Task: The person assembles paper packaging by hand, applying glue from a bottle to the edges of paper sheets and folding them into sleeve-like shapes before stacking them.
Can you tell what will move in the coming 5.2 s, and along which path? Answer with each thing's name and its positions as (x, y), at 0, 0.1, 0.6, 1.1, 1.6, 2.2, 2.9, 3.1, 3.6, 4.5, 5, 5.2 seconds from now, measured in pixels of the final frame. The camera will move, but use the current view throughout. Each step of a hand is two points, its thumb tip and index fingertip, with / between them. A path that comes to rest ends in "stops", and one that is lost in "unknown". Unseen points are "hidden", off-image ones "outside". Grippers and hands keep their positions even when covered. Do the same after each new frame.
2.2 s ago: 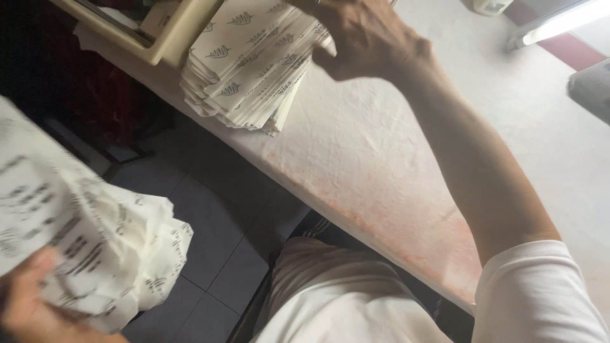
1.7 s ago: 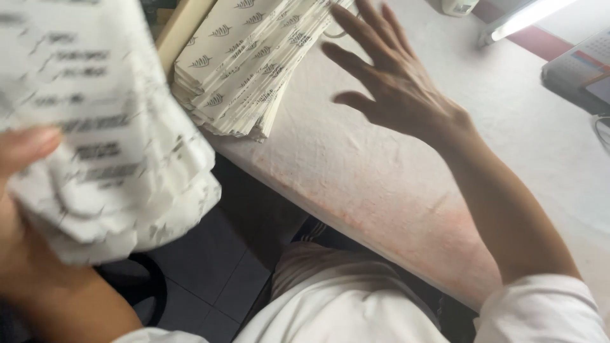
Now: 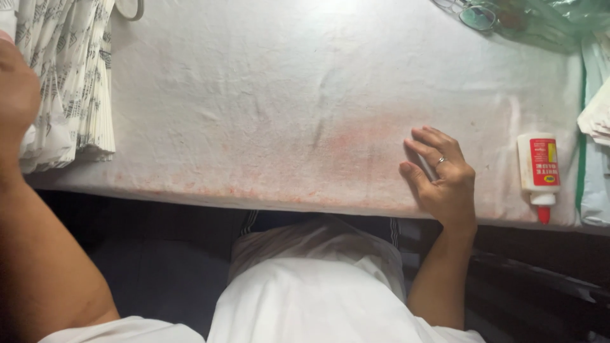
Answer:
white glue bottle with red label: (539, 171) (539, 171) (539, 171) (539, 171) (539, 171) (539, 171) (549, 165) (541, 152) (379, 10) hidden hidden hidden
white leaf-print paper sleeve: hidden hidden (362, 91) (416, 122) (417, 130) (415, 132) (430, 118) (426, 122) (426, 122) (452, 117) (501, 130) (536, 125)
white leaf-print paper sleeve: hidden hidden (326, 79) (350, 114) (350, 114) (350, 114) (350, 114) (350, 114) (350, 114) (350, 114) (410, 111) (449, 107)
right hand: (402, 162)/(407, 143) (402, 163)/(408, 145) (380, 181)/(385, 157) (396, 207)/(404, 181) (405, 212)/(410, 204) (406, 202)/(415, 201) (522, 183)/(551, 172) (524, 175)/(550, 156) (392, 22)/outside (467, 207)/(466, 190) (475, 203)/(488, 182) (522, 198)/(529, 178)

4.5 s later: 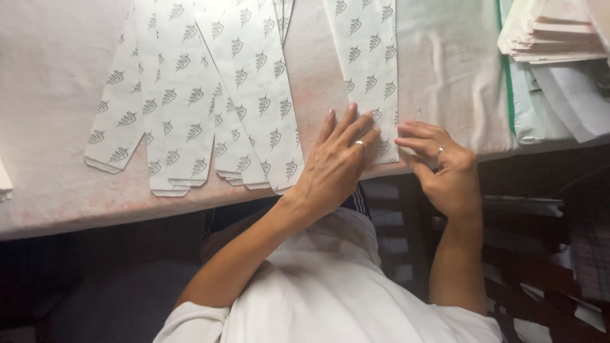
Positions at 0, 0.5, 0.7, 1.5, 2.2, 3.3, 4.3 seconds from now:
white leaf-print paper sleeve: (367, 67) (420, 69) (452, 56) (471, 72) stops
white leaf-print paper sleeve: (253, 86) (318, 70) (356, 56) (360, 82) (360, 78) (443, 68) (425, 77)
white leaf-print paper sleeve: hidden (259, 94) (259, 94) (259, 94) (259, 94) (259, 94) (344, 64)
left hand: (363, 158)/(376, 133) (335, 154)/(340, 121) (381, 128)/(378, 100) (363, 172)/(363, 167) (361, 166)/(361, 168) (419, 149)/(437, 118) (345, 123)/(343, 95)
right hand: (401, 157)/(393, 141) (409, 152)/(416, 127) (453, 135)/(455, 113) (369, 172)/(369, 162) (370, 166)/(379, 164) (478, 136)/(486, 118) (382, 161)/(384, 144)

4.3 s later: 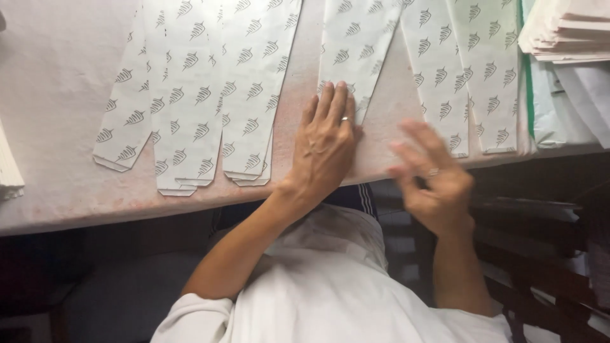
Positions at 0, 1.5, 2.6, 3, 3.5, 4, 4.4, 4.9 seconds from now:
white leaf-print paper sleeve: (353, 62) (338, 87) (397, 76) (406, 70) (404, 76) (404, 71) (398, 79) (398, 79)
white leaf-print paper sleeve: (255, 86) (255, 86) (259, 72) (332, 69) (333, 75) (339, 73) (341, 75) (344, 83)
white leaf-print paper sleeve: hidden hidden hidden (288, 97) (279, 94) (273, 91) stops
left hand: (352, 123)/(351, 94) (335, 169)/(344, 145) (247, 136)/(260, 97) (361, 128)/(355, 95) (363, 146)/(360, 101) (367, 147)/(367, 98) (374, 141)/(370, 94) (353, 166)/(351, 160)
right hand: (390, 164)/(392, 146) (365, 167)/(367, 161) (439, 149)/(442, 137) (390, 156)/(392, 138) (392, 156)/(392, 141) (392, 157)/(391, 142) (392, 155)/(390, 142) (369, 166)/(366, 156)

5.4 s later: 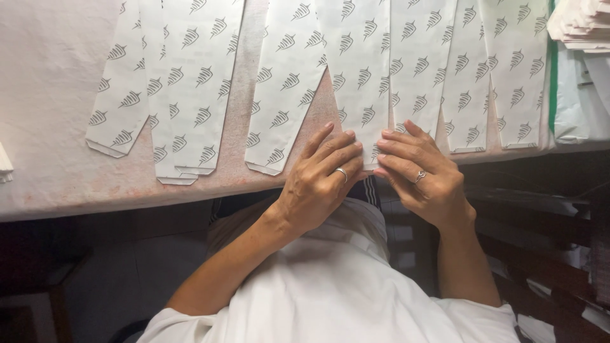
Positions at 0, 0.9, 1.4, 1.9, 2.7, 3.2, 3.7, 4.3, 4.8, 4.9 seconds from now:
white leaf-print paper sleeve: (284, 81) (286, 66) (301, 63) (301, 74) (303, 77) (299, 80) (305, 80) stops
white leaf-print paper sleeve: (202, 81) (202, 81) (202, 81) (202, 81) (202, 81) (202, 81) (244, 63) (255, 85) stops
left hand: (368, 168)/(360, 161) (269, 144)/(288, 114) (337, 122)/(332, 101) (314, 166)/(309, 151) (309, 153)/(307, 161) (280, 170)/(307, 153) (284, 141)/(265, 107) (258, 159)/(253, 146) (261, 174)/(262, 163) (267, 179)/(262, 166)
right hand: (375, 171)/(378, 160) (383, 161)/(369, 156) (369, 148)/(361, 133) (351, 159)/(352, 146) (327, 155)/(332, 159) (331, 156)/(328, 154) (338, 157)/(319, 148) (320, 157)/(301, 151) (286, 170)/(274, 166) (284, 168)/(275, 166)

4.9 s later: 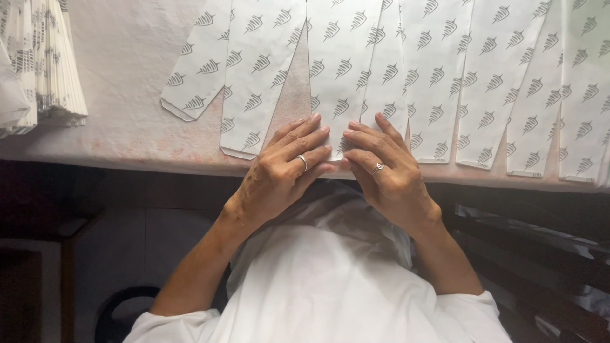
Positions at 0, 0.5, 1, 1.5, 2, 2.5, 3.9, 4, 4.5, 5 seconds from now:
white leaf-print paper sleeve: (258, 71) (258, 71) (259, 57) (230, 59) (273, 60) (268, 63) (270, 65) (271, 66) (275, 64) (275, 55)
white leaf-print paper sleeve: (200, 55) (200, 55) (197, 36) (174, 36) (199, 37) (180, 43) (175, 54) (175, 54) (175, 54) (204, 55)
left hand: (333, 166)/(332, 152) (330, 148)/(331, 143) (283, 94)/(238, 35) (263, 88)/(211, 31) (307, 92)/(283, 38) (265, 73)/(236, 25) (276, 156)/(276, 153) (278, 152)/(277, 150) (274, 146)/(280, 131) (217, 121)/(205, 91)
right hand: (349, 159)/(343, 155) (345, 150)/(345, 147) (349, 151)/(345, 151) (350, 152)/(344, 151) (349, 152)/(344, 151) (352, 150)/(337, 151) (300, 152)/(294, 152) (300, 150)/(297, 151) (299, 147)/(292, 145) (297, 153)/(276, 139)

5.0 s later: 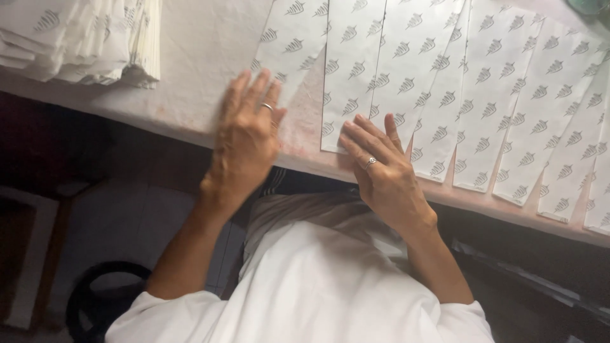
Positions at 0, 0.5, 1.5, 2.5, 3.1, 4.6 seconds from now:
white leaf-print paper sleeve: (288, 48) (300, 62) (298, 56) (310, 39) (300, 46) (300, 46)
left hand: (281, 111)/(277, 81) (301, 122)/(305, 100) (287, 132)/(284, 130) (284, 131)/(289, 119) outside/(45, 5) (244, 137)/(242, 121)
right hand: (352, 155)/(341, 138) (343, 150)/(334, 135) (299, 137)/(298, 137) (322, 154)/(317, 143) (460, 194)/(465, 196) (259, 141)/(253, 136)

